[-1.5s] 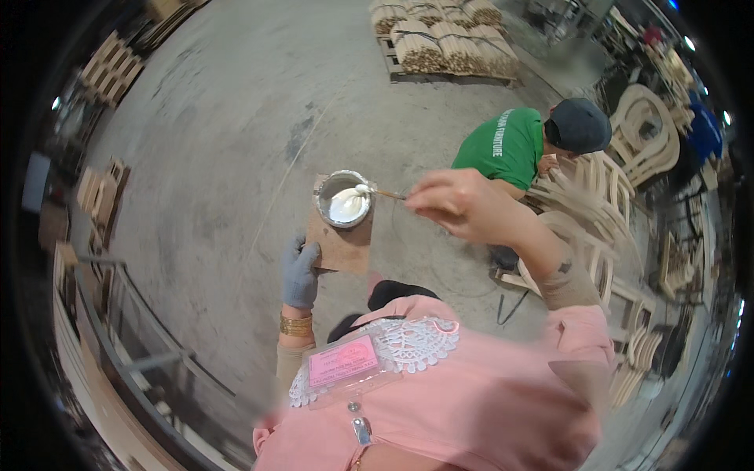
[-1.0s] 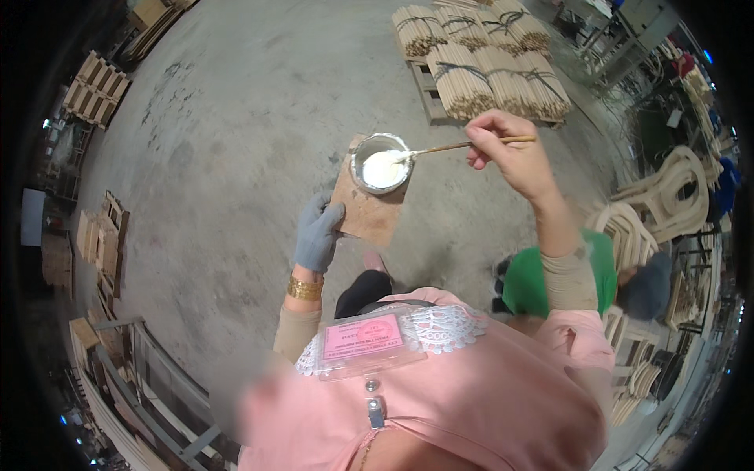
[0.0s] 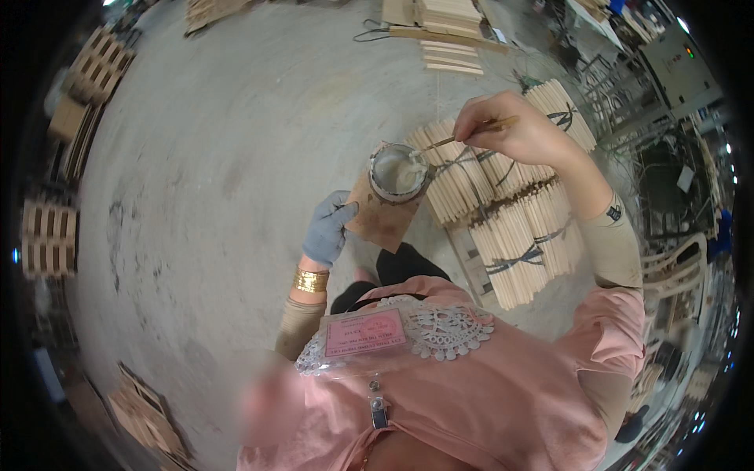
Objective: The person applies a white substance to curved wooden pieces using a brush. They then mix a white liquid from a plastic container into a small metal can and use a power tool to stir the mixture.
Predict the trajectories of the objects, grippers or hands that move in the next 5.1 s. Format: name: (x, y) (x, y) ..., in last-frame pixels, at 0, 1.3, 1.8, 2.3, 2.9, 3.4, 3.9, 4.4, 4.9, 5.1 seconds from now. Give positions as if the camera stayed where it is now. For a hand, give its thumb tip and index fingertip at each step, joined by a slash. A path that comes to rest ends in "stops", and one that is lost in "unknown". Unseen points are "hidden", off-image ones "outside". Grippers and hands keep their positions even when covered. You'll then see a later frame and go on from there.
small metal can on a wooden base: (396, 179) (493, 11) (537, 29) (565, 53) (578, 85) (556, 106) stops
thin long-handled brush: (459, 138) (522, 6) (571, 50) (571, 67) (579, 78) (564, 113) (560, 130) stops
gray pneumatic power tool: hidden (522, 90) (522, 90) (522, 90) (522, 90) (522, 90) (522, 90) (522, 92) (545, 80) (555, 79)
metal mixing rod: hidden hidden hidden hidden (566, 118) (566, 118) (566, 118) (563, 117) (562, 106) (562, 102)
left hand: (354, 209)/(360, 204) (476, 8)/(478, 11) (524, 25)/(524, 26) (556, 49)/(555, 49) (574, 76)/(572, 77) (554, 99)/(552, 101) (556, 122)/(557, 124) (563, 123)/(562, 121) (558, 108)/(556, 108) (558, 104)/(556, 105)
right hand: (474, 149)/(469, 144) (529, 6)/(527, 6) (565, 43)/(566, 46) (564, 63)/(564, 65) (570, 69)/(569, 71) (557, 105)/(556, 107) (547, 104)/(545, 105) (515, 85)/(515, 91) (541, 78)/(539, 80) (550, 77)/(548, 79)

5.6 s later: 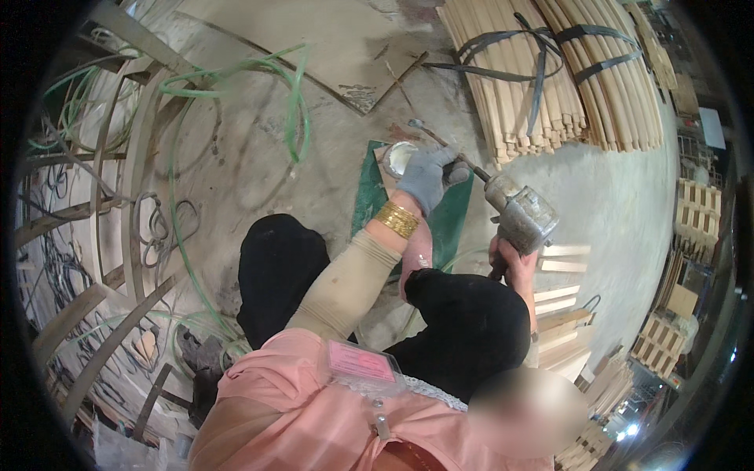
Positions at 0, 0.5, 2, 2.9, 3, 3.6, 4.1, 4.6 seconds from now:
gray pneumatic power tool: (523, 217) (469, 201) (453, 161) (449, 161) stops
metal mixing rod: (442, 142) (417, 173) (411, 157) stops
left hand: (451, 145)/(458, 154) (424, 165)/(427, 171) (327, 114)/(332, 116) stops
right hand: (500, 243)/(501, 228) (452, 223)/(459, 220) (450, 194)/(445, 181) (443, 193)/(442, 186) (444, 195)/(443, 186) (442, 197)/(440, 185) (446, 195)/(446, 185) (441, 193)/(438, 181)

